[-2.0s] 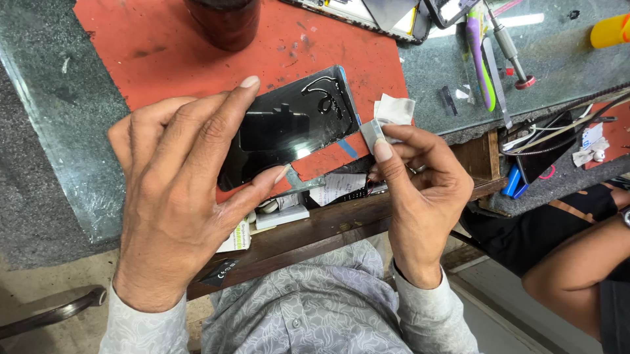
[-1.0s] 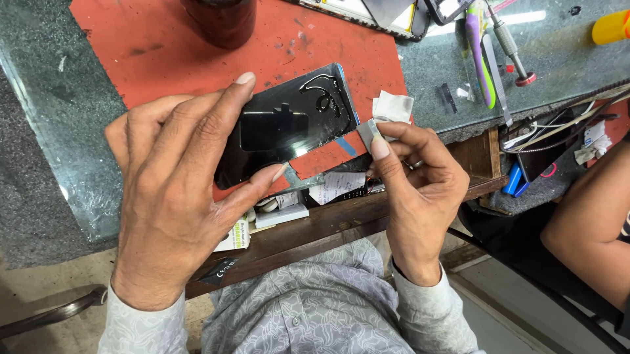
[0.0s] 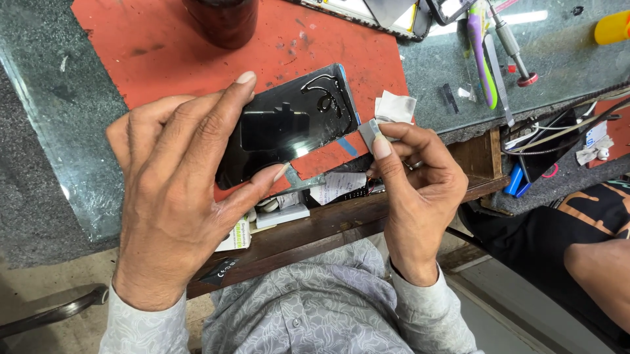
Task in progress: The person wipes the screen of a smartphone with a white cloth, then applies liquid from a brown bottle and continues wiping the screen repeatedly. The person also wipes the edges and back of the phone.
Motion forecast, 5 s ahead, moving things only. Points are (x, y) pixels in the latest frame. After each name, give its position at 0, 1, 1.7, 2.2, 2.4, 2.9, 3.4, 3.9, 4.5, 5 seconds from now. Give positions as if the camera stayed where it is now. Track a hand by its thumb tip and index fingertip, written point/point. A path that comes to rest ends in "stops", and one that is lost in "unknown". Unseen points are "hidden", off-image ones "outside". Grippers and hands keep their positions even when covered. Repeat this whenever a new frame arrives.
small flat metal blade: (370, 134) (371, 133) (370, 134) (414, 59) stops
left hand: (288, 180)/(249, 83) (288, 179)/(248, 81) (289, 179)/(247, 81) (285, 178)/(243, 75) (284, 177)/(242, 71) (282, 179)/(239, 73) (284, 181)/(243, 77) (283, 180)/(242, 77) (282, 179)/(243, 77) (283, 177)/(238, 73)
right hand: (378, 143)/(382, 129) (379, 144)/(384, 127) (380, 145)/(384, 131) (430, 89)/(435, 70) (412, 143)/(382, 124) (425, 149)/(369, 125) (423, 137)/(365, 127) (411, 139)/(354, 131) (406, 151)/(346, 137) (403, 147)/(345, 135)

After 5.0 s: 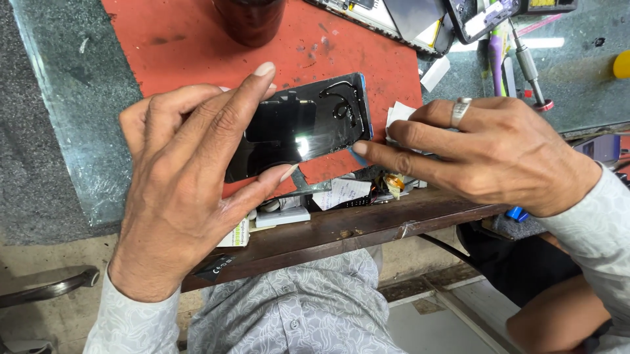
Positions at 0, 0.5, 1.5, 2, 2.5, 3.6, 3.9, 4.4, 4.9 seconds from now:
black smartphone screen: (291, 127) (291, 128) (293, 127) (292, 126) (284, 130) (273, 129) (279, 127) stops
small white cloth: (399, 118) (399, 118) (399, 118) (399, 118) (396, 142) (319, 147) (321, 147) (324, 146) (350, 111)
left hand: (295, 179)/(264, 72) (294, 180)/(264, 74) (294, 181)/(268, 75) (295, 180)/(264, 73) (288, 183)/(254, 69) (277, 183)/(256, 90) (277, 179)/(259, 92) (278, 181)/(260, 93) (282, 182)/(262, 95)
right hand: (417, 161)/(360, 143) (417, 166)/(364, 146) (405, 168)/(347, 145) (401, 173)/(356, 152) (419, 136)/(429, 128) (325, 168)/(335, 153) (328, 166)/(336, 151) (330, 168)/(339, 149) (350, 148)/(361, 127)

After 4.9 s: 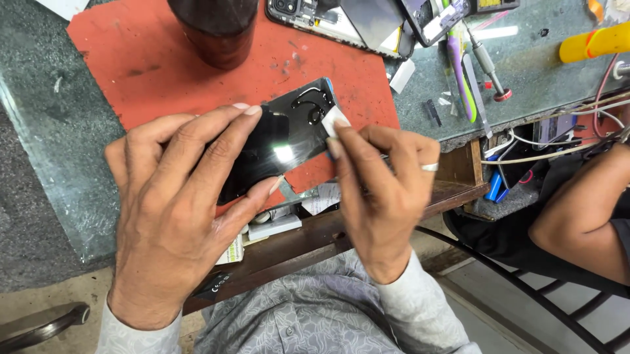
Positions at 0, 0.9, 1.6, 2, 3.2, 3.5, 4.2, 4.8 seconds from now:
small white cloth: (335, 121) (299, 95) (314, 81) (282, 93) (301, 82) (319, 72) (300, 91) (302, 106)
left hand: (277, 193)/(250, 114) (276, 196)/(248, 104) (274, 194)/(246, 104) (274, 192)/(246, 100) (279, 193)/(247, 98) (275, 195)/(243, 98) stops
right hand: (337, 154)/(345, 133) (311, 144)/(306, 99) (303, 122)/(311, 84) (297, 120)/(300, 90) (304, 115)/(310, 79) (309, 116)/(311, 80) (304, 132)/(308, 92) (300, 129)/(307, 84)

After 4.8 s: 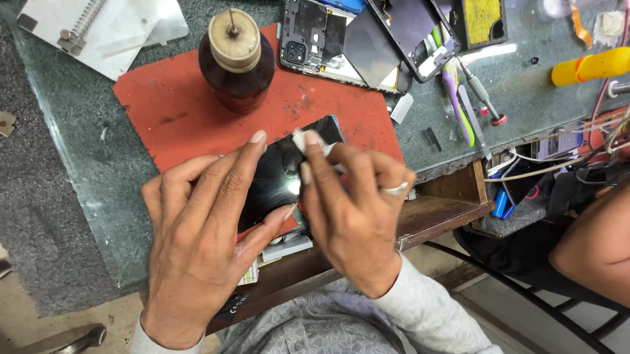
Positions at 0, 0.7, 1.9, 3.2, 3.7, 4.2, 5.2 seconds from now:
small white cloth: (308, 142) (337, 140) (345, 130) (370, 119) stops
left hand: (289, 216)/(258, 134) (290, 217)/(260, 136) (289, 217)/(259, 137) (308, 215)/(277, 138) (306, 209)/(283, 148) stops
right hand: (307, 160)/(312, 122) (329, 159)/(334, 119) (330, 157)/(338, 120) (360, 147)/(356, 121) (349, 141)/(340, 112) (352, 144)/(339, 114) (349, 141)/(340, 107)

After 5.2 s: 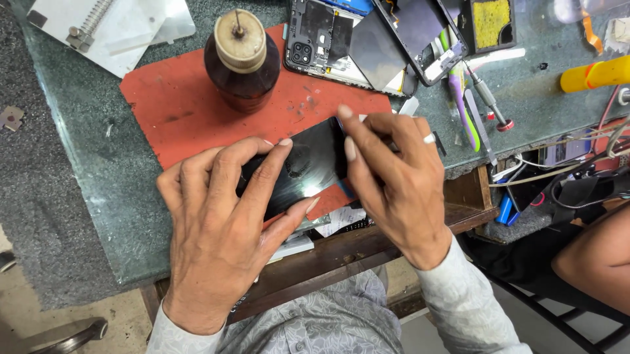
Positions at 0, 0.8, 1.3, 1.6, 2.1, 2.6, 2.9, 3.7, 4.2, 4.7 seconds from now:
left hand: (307, 211)/(282, 148) (307, 210)/(285, 148) (307, 210)/(285, 147) (306, 210)/(286, 143) (315, 205)/(318, 142) (326, 212)/(306, 143) (324, 210)/(305, 147) (323, 206)/(306, 143) stops
right hand: (349, 142)/(341, 108) (338, 144)/(334, 104) (342, 146)/(336, 111) (365, 131)/(366, 105) (359, 145)/(360, 110) (363, 136)/(372, 100) (360, 126)/(371, 103) (368, 98)/(397, 70) (370, 121)/(377, 97) (374, 114)/(362, 109)

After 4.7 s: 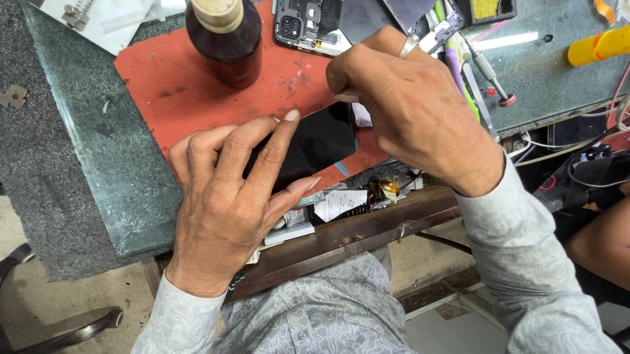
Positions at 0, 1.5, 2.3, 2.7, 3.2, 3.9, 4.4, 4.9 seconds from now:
small white cloth: (362, 114) (362, 114) (363, 218) (359, 216) (372, 207) (381, 165) (368, 151) (399, 144)
brown bottle with needle cap: (225, 37) (225, 37) (225, 37) (225, 37) (225, 37) (235, 52) (228, 125) (230, 152)
left hand: (315, 187)/(291, 119) (317, 181)/(287, 116) (357, 218)/(359, 183) (335, 217)/(335, 201) (373, 243)/(383, 219) (266, 95)/(231, 25) (212, 152)/(244, 129) (253, 191)/(243, 111)
right hand: (361, 89)/(345, 82) (397, 81)/(429, 27) (387, 198)/(375, 194) (376, 230)/(370, 211) (393, 227)/(375, 200) (398, 173)/(385, 153) (389, 162)/(375, 139) (408, 154)/(406, 133)

